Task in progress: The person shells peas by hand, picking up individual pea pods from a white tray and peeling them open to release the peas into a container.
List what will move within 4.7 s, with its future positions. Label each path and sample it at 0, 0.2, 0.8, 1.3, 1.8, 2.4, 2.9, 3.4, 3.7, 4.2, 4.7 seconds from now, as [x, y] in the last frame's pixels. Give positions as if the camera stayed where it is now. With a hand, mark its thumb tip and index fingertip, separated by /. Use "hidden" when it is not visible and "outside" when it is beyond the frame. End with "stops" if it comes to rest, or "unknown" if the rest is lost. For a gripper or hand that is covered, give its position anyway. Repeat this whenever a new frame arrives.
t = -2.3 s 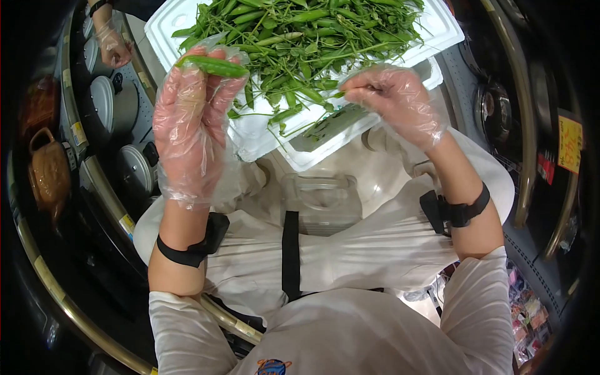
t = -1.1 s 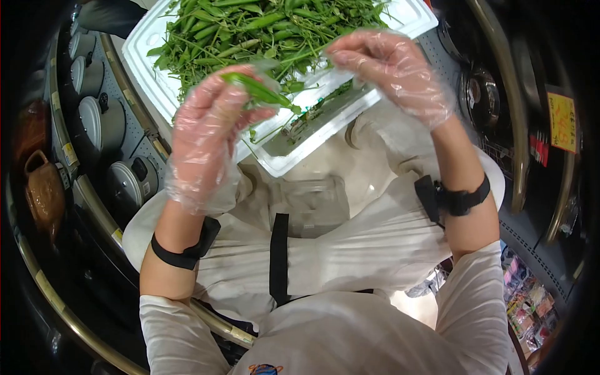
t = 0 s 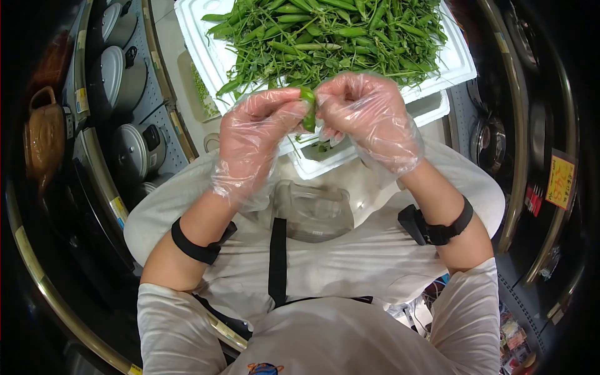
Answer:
green pea pod: [307, 109] [310, 108] [336, 108] [339, 111] [334, 114] [338, 117] [329, 113] [328, 104] [328, 112] [319, 111] [317, 96]
left hand: [299, 108]/[298, 95] [303, 107]/[302, 92] [329, 108]/[326, 91] [332, 112]/[329, 97] [329, 116]/[327, 97] [330, 109]/[331, 95] [325, 109]/[326, 95] [329, 110]/[319, 96] [326, 106]/[319, 96] [311, 94]/[316, 89] [313, 104]/[310, 91]
right hand: [317, 100]/[315, 103] [321, 97]/[318, 102] [350, 98]/[346, 105] [349, 107]/[347, 111] [343, 109]/[341, 111] [358, 106]/[352, 114] [334, 106]/[330, 107] [323, 117]/[326, 109] [330, 117]/[332, 109] [324, 117]/[326, 101] [319, 120]/[316, 97]

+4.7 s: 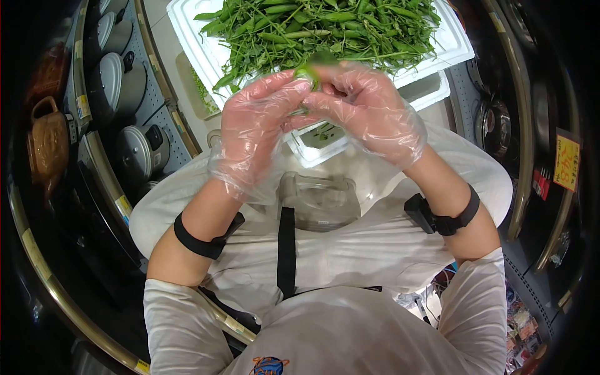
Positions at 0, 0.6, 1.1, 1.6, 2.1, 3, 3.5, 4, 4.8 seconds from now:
green pea pod: [307, 79] [298, 87] [302, 84] [312, 82] [308, 86] [286, 106] [270, 102] [260, 84] [267, 89]
handful of shelled peas: hidden hidden hidden hidden [311, 76] [281, 95] [270, 102] [263, 87] [270, 88]
left hand: [302, 86]/[300, 76] [276, 86]/[291, 82] [288, 93]/[293, 78] [299, 97]/[303, 75] [298, 98]/[301, 72] [280, 116]/[285, 96] [260, 116]/[266, 92] [260, 100]/[260, 73] [263, 107]/[264, 76]
right hand: [310, 102]/[306, 81] [314, 101]/[292, 59] [315, 94]/[304, 64] [324, 93]/[330, 57] [323, 91]/[327, 67] [297, 110]/[296, 112] [272, 111]/[273, 102] [266, 97]/[267, 88] [271, 98]/[273, 99]

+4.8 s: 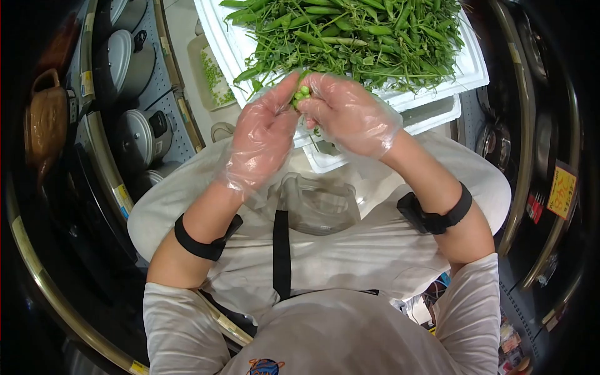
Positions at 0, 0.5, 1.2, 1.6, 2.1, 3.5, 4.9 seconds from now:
green pea pod: [299, 92] [301, 87] [298, 83] [296, 83] [295, 71] [265, 46] [332, 69]
handful of shelled peas: [303, 92] [304, 88] [304, 78] [307, 73] [300, 69] [221, 77] hidden
left hand: [293, 110]/[296, 78] [297, 115]/[299, 80] [295, 107]/[296, 65] [292, 101]/[296, 60] [288, 99]/[286, 56] [254, 92]/[241, 46] [306, 100]/[319, 62]
right hand: [304, 102]/[304, 103] [301, 101]/[306, 108] [295, 92]/[302, 105] [299, 85]/[295, 94] [296, 82]/[297, 82] [226, 74]/[222, 80] outside/[330, 31]

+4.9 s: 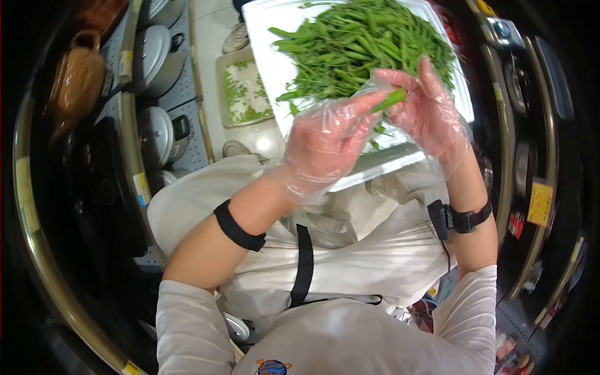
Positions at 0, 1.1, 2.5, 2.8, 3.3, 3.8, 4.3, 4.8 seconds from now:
green pea pod: [387, 101] [404, 152] hidden hidden hidden hidden hidden hidden
left hand: [367, 118]/[381, 96] [392, 169]/[392, 159] [367, 176]/[358, 173] [361, 176]/[351, 174] [342, 173]/[335, 168] [344, 169]/[336, 164] [360, 129]/[356, 113] [355, 107]/[351, 94]
right hand: [423, 61]/[378, 77] [414, 159]/[412, 152] [407, 149]/[409, 147] [389, 140]/[384, 134] [368, 119]/[371, 114] [362, 121]/[366, 112] [366, 120]/[363, 124] [374, 106]/[368, 116]

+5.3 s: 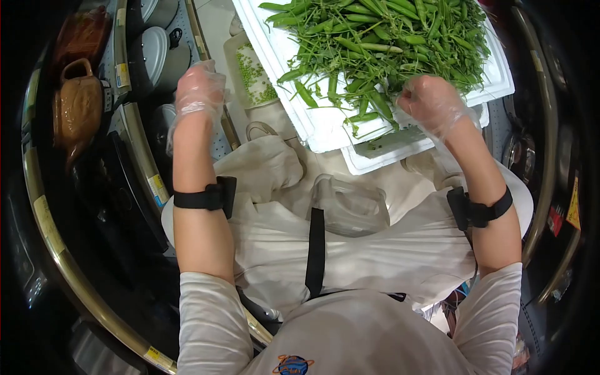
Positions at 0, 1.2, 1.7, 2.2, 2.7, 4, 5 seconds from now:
green pea pod: [382, 104] [422, 106] [427, 110] [411, 115] [408, 102] [405, 70] [409, 109]
left hand: [218, 77]/[209, 65] [413, 111]/[434, 95] [414, 116]/[426, 108] [399, 119]/[403, 119] [400, 109]/[402, 96] [399, 48]/[414, 49] [403, 95]/[402, 92]
right hand: [402, 98]/[411, 96] [434, 113]/[434, 108] [439, 120]/[439, 108] [419, 122]/[422, 116] [419, 107]/[414, 109] [460, 127]/[459, 115] [425, 110]/[418, 105]

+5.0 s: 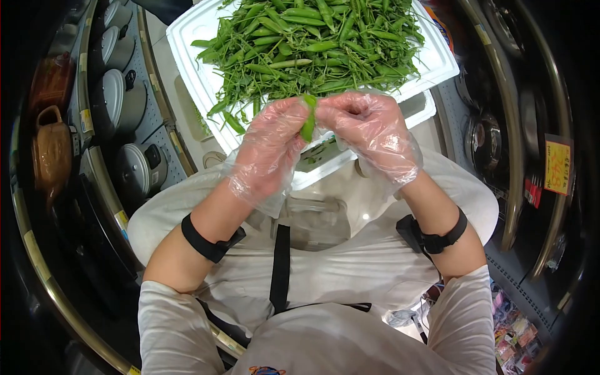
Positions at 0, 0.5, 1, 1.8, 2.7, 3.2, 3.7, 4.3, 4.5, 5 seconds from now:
green pea pod: [308, 117] [316, 125] [326, 116] [372, 120] [336, 117] [330, 119] [323, 125] [307, 123] [308, 132] [305, 125]
left hand: [298, 106]/[302, 102] [311, 113]/[315, 111] [319, 102]/[324, 103] [373, 114]/[368, 111] [329, 116]/[329, 107] [318, 115]/[329, 108] [313, 126]/[316, 109] [307, 125]/[316, 106] [297, 125]/[312, 112] [294, 118]/[309, 110]
right hand: [321, 114]/[319, 111] [321, 112]/[317, 112] [339, 104]/[335, 111] [383, 119]/[380, 119] [348, 108]/[346, 110] [353, 113]/[345, 100] [334, 131]/[329, 108] [316, 125]/[317, 112] [316, 121]/[316, 114] [315, 113]/[309, 112]

